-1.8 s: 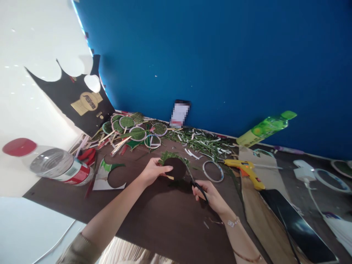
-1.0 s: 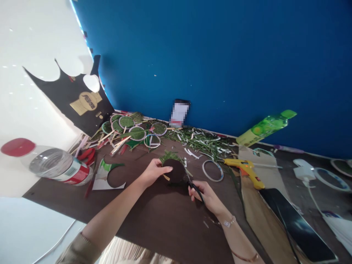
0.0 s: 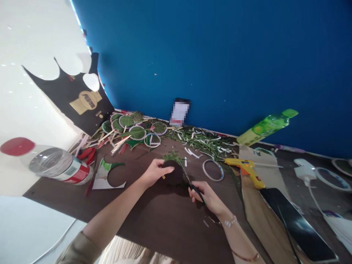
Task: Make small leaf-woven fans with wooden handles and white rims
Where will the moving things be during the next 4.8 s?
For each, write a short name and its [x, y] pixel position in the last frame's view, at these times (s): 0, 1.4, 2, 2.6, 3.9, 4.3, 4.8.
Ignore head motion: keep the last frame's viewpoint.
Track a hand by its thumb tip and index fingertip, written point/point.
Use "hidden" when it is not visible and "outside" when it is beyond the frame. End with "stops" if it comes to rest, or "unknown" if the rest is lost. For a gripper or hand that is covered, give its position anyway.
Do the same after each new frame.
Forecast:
left hand: [173, 167]/[173, 168] [176, 171]/[176, 169] [176, 173]/[177, 172] [176, 171]/[175, 171] [176, 173]/[175, 173] [177, 178]/[175, 178] [177, 179]/[175, 179]

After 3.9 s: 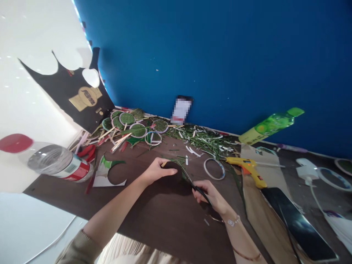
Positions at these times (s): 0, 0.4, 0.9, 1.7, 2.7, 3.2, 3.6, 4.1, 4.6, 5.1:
round woven green leaf disc: [174, 172] [174, 176] [174, 177] [180, 179] [184, 176] [182, 177] stops
black-handled scissors: [193, 185] [192, 186] [192, 188] [203, 171] [205, 172] [200, 174] stops
left hand: [177, 171]/[176, 171] [179, 177]/[177, 177] [179, 177]/[176, 178] [181, 183]/[188, 184] [185, 176]/[180, 169] [183, 179]/[181, 174] [184, 180]/[182, 175] [181, 178]/[179, 179] [181, 180]/[178, 180] [182, 181]/[181, 177]
right hand: [191, 192]/[198, 198] [191, 193]/[198, 199] [190, 194]/[198, 200] [191, 178]/[190, 176] [190, 179]/[194, 176] [188, 181]/[191, 179] [187, 181]/[190, 178] [186, 182]/[189, 179] [184, 185]/[188, 179] [186, 183]/[189, 178]

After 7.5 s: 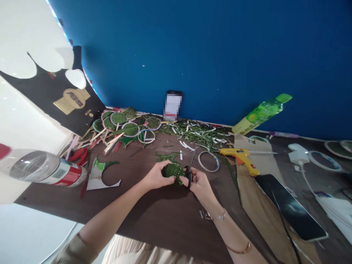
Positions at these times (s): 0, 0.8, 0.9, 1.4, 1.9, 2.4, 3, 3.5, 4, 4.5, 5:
round woven green leaf disc: [174, 174] [174, 173] [174, 173] [175, 174] [175, 174] [171, 166] [146, 144] [146, 145] [140, 142] [131, 137] [125, 139]
black-handled scissors: [190, 168] [189, 169] [189, 169] [191, 168] [194, 167] [201, 163] [216, 160] [214, 161] [216, 159] [181, 182] [192, 162]
left hand: [175, 178]/[176, 171] [177, 179]/[177, 172] [177, 178]/[177, 172] [177, 178]/[176, 174] [176, 171]/[175, 170] [166, 158]/[164, 162] [137, 144]/[139, 142] [136, 145]/[140, 143] [131, 145]/[134, 141] [128, 143]/[127, 140] [122, 140]/[121, 133]
right hand: [179, 178]/[181, 171] [178, 179]/[181, 172] [178, 178]/[181, 172] [179, 176]/[183, 174] [182, 173]/[184, 173] [190, 167]/[190, 169] [203, 163]/[203, 164] [200, 163]/[202, 165] [203, 161]/[204, 164] [182, 184]/[192, 186] [192, 169]/[199, 168]

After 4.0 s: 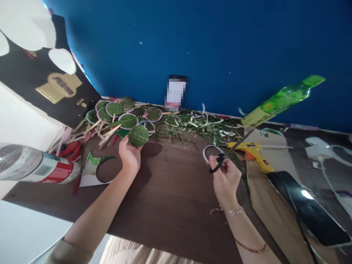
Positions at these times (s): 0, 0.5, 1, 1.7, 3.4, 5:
round woven green leaf disc: [139, 136] [128, 130] [122, 132] [126, 133] [156, 157] [156, 157]
black-handled scissors: [225, 154] [183, 179] [196, 157] [193, 152] [188, 157] [188, 157]
left hand: [127, 138]/[131, 134] [123, 136]/[123, 133] [118, 133]/[117, 126] [129, 140]/[123, 134] [106, 129]/[108, 130] unknown
right hand: [210, 156]/[210, 160] [185, 182]/[196, 184] [197, 165]/[204, 164] [202, 162]/[205, 155] [211, 211]/[210, 196] [210, 198]/[205, 190]

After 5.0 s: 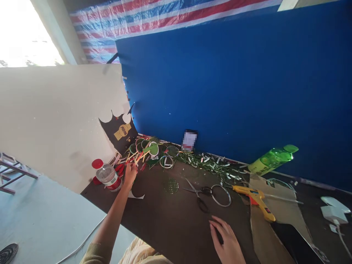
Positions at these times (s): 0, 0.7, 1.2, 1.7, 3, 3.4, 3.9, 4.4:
thin red stick: hidden [154, 167] [154, 167] [154, 167] [154, 167] [154, 167] [154, 167] [153, 158]
right hand: [212, 228]/[209, 222] [214, 229]/[212, 224] [229, 243]/[225, 237] [226, 240]/[222, 235] [202, 211]/[201, 207] [201, 207]/[200, 205] [203, 207]/[201, 204] [208, 219]/[206, 215]

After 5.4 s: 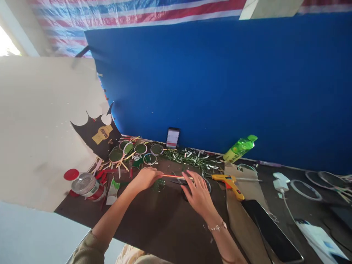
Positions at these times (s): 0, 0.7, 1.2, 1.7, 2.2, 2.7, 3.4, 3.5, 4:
thin red stick: [172, 177] [179, 178] [179, 174] [180, 170] [180, 162] [180, 160] [182, 152] [182, 149] [186, 153]
left hand: [161, 176]/[162, 175] [179, 179]/[170, 179] [180, 173]/[172, 173] [180, 170]/[174, 170] [179, 161]/[173, 162] [180, 160]/[173, 160] [182, 154]/[176, 156] [181, 152]/[177, 155] [184, 156]/[184, 161]
right hand: [185, 187]/[184, 176] [183, 179]/[187, 183] [184, 174]/[188, 177] [184, 170]/[188, 174] [184, 161]/[187, 164] [183, 162]/[187, 161] [184, 155]/[186, 157] [185, 153]/[185, 155] [190, 152]/[185, 160]

